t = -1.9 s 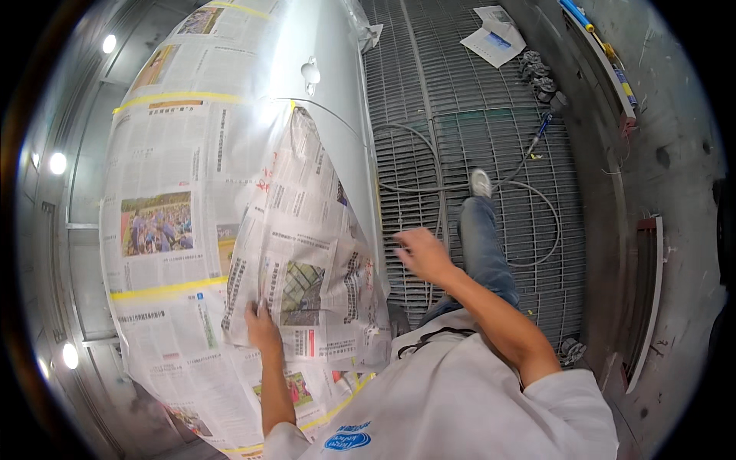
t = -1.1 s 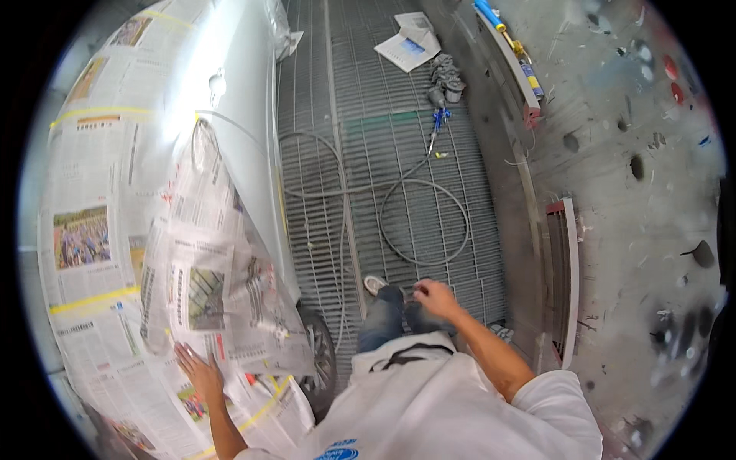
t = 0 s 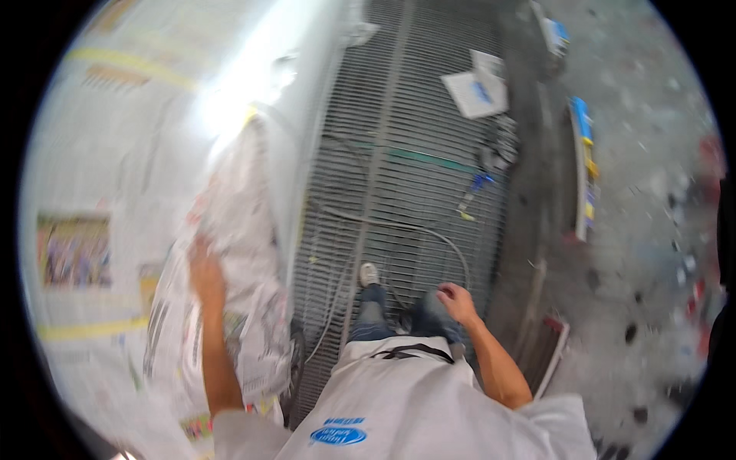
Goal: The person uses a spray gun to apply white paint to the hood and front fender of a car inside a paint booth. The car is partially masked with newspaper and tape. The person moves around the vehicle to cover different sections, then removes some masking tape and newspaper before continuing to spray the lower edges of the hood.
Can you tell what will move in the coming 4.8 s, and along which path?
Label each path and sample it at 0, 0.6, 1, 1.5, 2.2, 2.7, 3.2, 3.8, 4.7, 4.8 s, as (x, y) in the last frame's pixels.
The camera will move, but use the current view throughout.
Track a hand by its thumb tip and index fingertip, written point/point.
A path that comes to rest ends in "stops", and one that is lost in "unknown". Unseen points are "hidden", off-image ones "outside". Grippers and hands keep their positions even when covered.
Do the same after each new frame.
blue spray gun with gray cup: (484, 177) (484, 177) (485, 178) (495, 190) (493, 197) stops
gray air hose: (385, 223) (385, 223) (385, 223) (425, 241) (392, 225) stops
loose newspaper sheet: (236, 282) (357, 257) (357, 257) (357, 257) (357, 257) (357, 257) (216, 294) (219, 300) (212, 301) (211, 300)
left hand: (216, 255)/(212, 238) (226, 293)/(209, 283) (378, 307)/(366, 306) (383, 364)/(377, 371) (385, 336)/(381, 342) (352, 316)/(344, 320) (212, 374)/(210, 377) (187, 359)/(186, 364) (157, 373)/(146, 378) (161, 373)/(152, 374)
right hand: (442, 293)/(444, 287) (490, 225)/(491, 228) (475, 187)/(482, 193) (486, 200)/(486, 201) (480, 218)/(487, 223) (488, 230)/(487, 233) (459, 195)/(457, 192) (439, 219)/(437, 214) (464, 236)/(460, 232) (465, 236)/(461, 233)

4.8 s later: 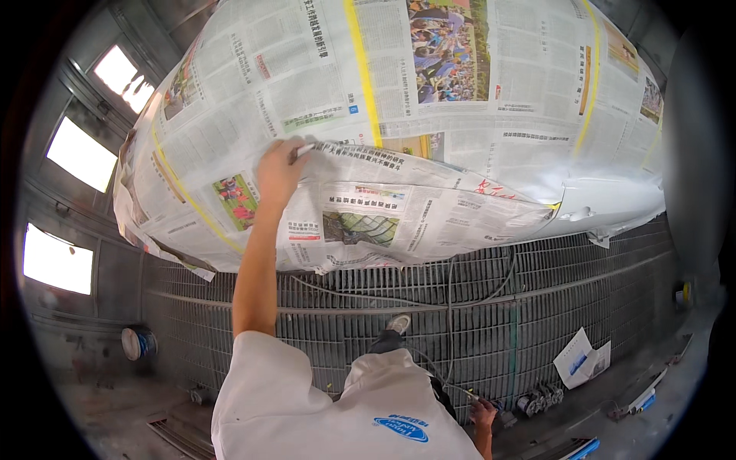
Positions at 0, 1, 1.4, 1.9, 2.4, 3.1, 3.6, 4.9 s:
left hand: (305, 157)/(301, 145) (440, 249)/(436, 242) (512, 341)/(510, 333) (538, 413)/(536, 408) (510, 386)/(499, 384) (542, 352)/(538, 351) (600, 310)/(600, 306) (614, 383)/(610, 377)
right hand: (477, 402)/(477, 397) (464, 398)/(465, 396) (389, 446)/(385, 443) (388, 444)/(386, 438) outside (513, 442)/(512, 439) (591, 417)/(587, 415) (656, 387)/(653, 390)

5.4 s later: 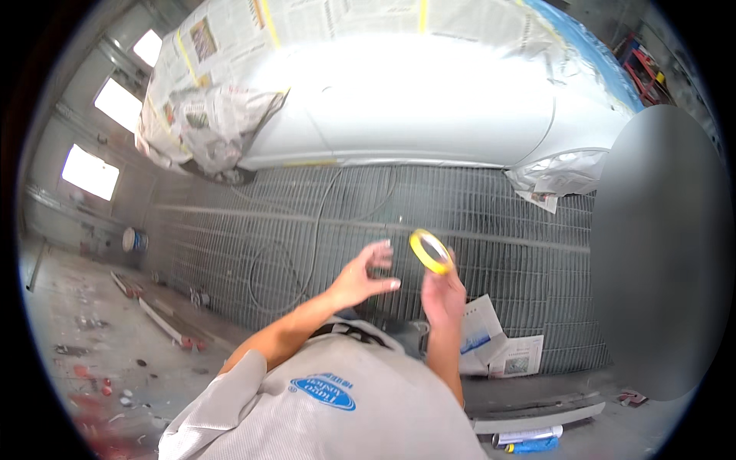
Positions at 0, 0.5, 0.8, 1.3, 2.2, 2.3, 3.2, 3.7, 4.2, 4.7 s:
yellow masking tape roll: (431, 251) (270, 223) (236, 261) (222, 198) (207, 152) (221, 164) (175, 212) (145, 269) (143, 266) (137, 284)
short strip of yellow tape: hidden hidden hidden hidden hidden (186, 138) (173, 89) stops
left hand: (393, 287)/(386, 246) (266, 231)/(266, 210) (224, 249)/(253, 244) (217, 200)/(218, 200) (195, 145)/(193, 143) (186, 137)/(183, 135) (185, 85)/(181, 78) (195, 95)/(195, 84) (169, 162)/(174, 155) (144, 229)/(150, 222)
right hand: (454, 268)/(449, 256) (288, 231)/(290, 221) (243, 247)/(240, 242) (220, 211)/(224, 202) (220, 157)/(220, 161) (225, 152)/(223, 156) (179, 211)/(181, 208) (150, 273)/(151, 270) (144, 270)/(148, 272) (139, 288)/(143, 289)

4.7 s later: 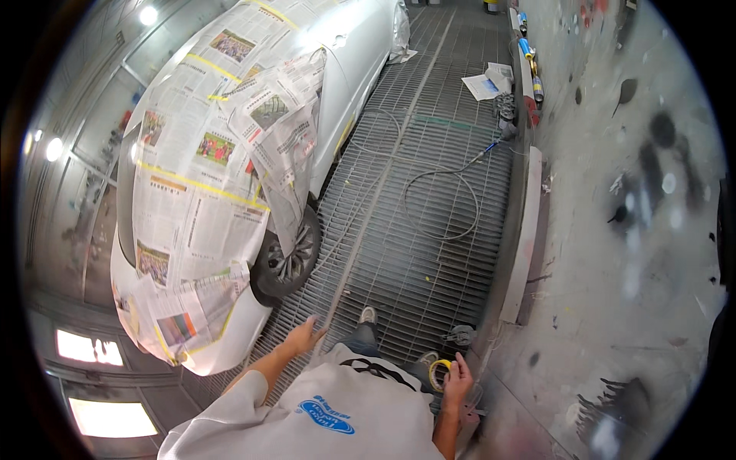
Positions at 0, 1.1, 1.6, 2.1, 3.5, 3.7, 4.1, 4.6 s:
blue spray gun with gray cup: hidden hidden hidden hidden (502, 169) (504, 168) (494, 158) (450, 126)
yellow masking tape roll: (442, 375) (418, 340) (497, 270) (516, 156) hidden hidden hidden (537, 90)
left hand: (324, 333)/(316, 319) (286, 376)/(282, 362) (296, 332)/(295, 328) (334, 304)/(324, 308) (397, 206)/(386, 212) (402, 209)/(393, 215) (403, 184)/(394, 190) (419, 111)/(413, 117)
right hand: (453, 361)/(455, 352) (418, 345)/(432, 328) (493, 277)/(501, 271) (517, 167)/(520, 163) (499, 178)/(506, 184) (500, 169)/(503, 174) (492, 159)/(492, 162) (442, 123)/(454, 129)

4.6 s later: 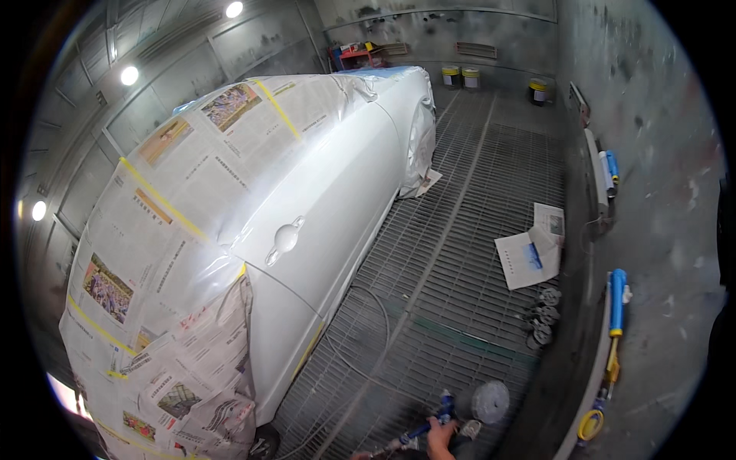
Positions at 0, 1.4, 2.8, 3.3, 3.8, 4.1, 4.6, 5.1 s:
blue spray gun with gray cup: (449, 411) (437, 368) hidden hidden hidden hidden hidden hidden
gray air hose: (379, 453) (406, 386) (357, 431) outside outside outside hidden hidden
left hand: outside/(373, 452) (467, 406)/(444, 400) outside outside unknown
right hand: (434, 417)/(452, 414) (435, 403)/(430, 403) unknown

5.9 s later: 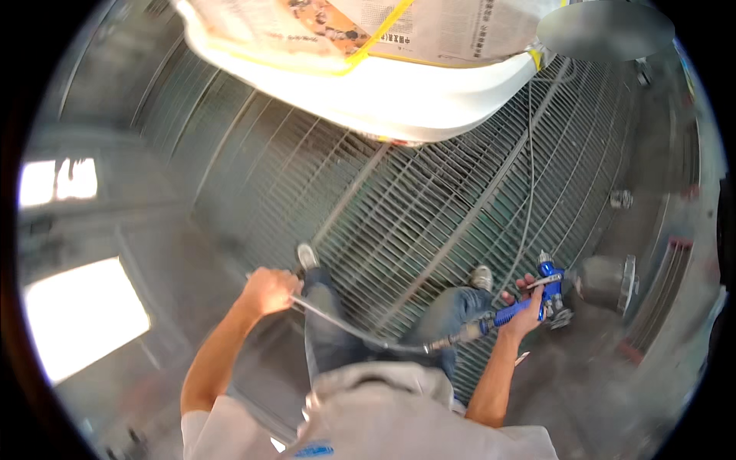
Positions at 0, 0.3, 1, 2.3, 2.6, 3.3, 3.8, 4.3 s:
blue spray gun with gray cup: (554, 289) (437, 247) (397, 219) (387, 173) (383, 181) (367, 172) (405, 190) (382, 171)
gray air hose: (345, 327) (301, 261) (324, 239) (318, 226) (316, 229) (319, 229) stops
left hand: (291, 295)/(286, 293) (277, 228)/(281, 217) (367, 236)/(372, 233) (294, 201)/(285, 203) (297, 200)/(287, 202) (301, 197)/(292, 198) (298, 189)/(288, 193) (302, 189)/(293, 193)
right hand: (542, 285)/(537, 273) (427, 247)/(428, 236) (387, 224)/(386, 212) (373, 181)/(377, 176) (371, 187)/(375, 178) (357, 182)/(361, 173) (392, 193)/(398, 185) (371, 179)/(371, 179)

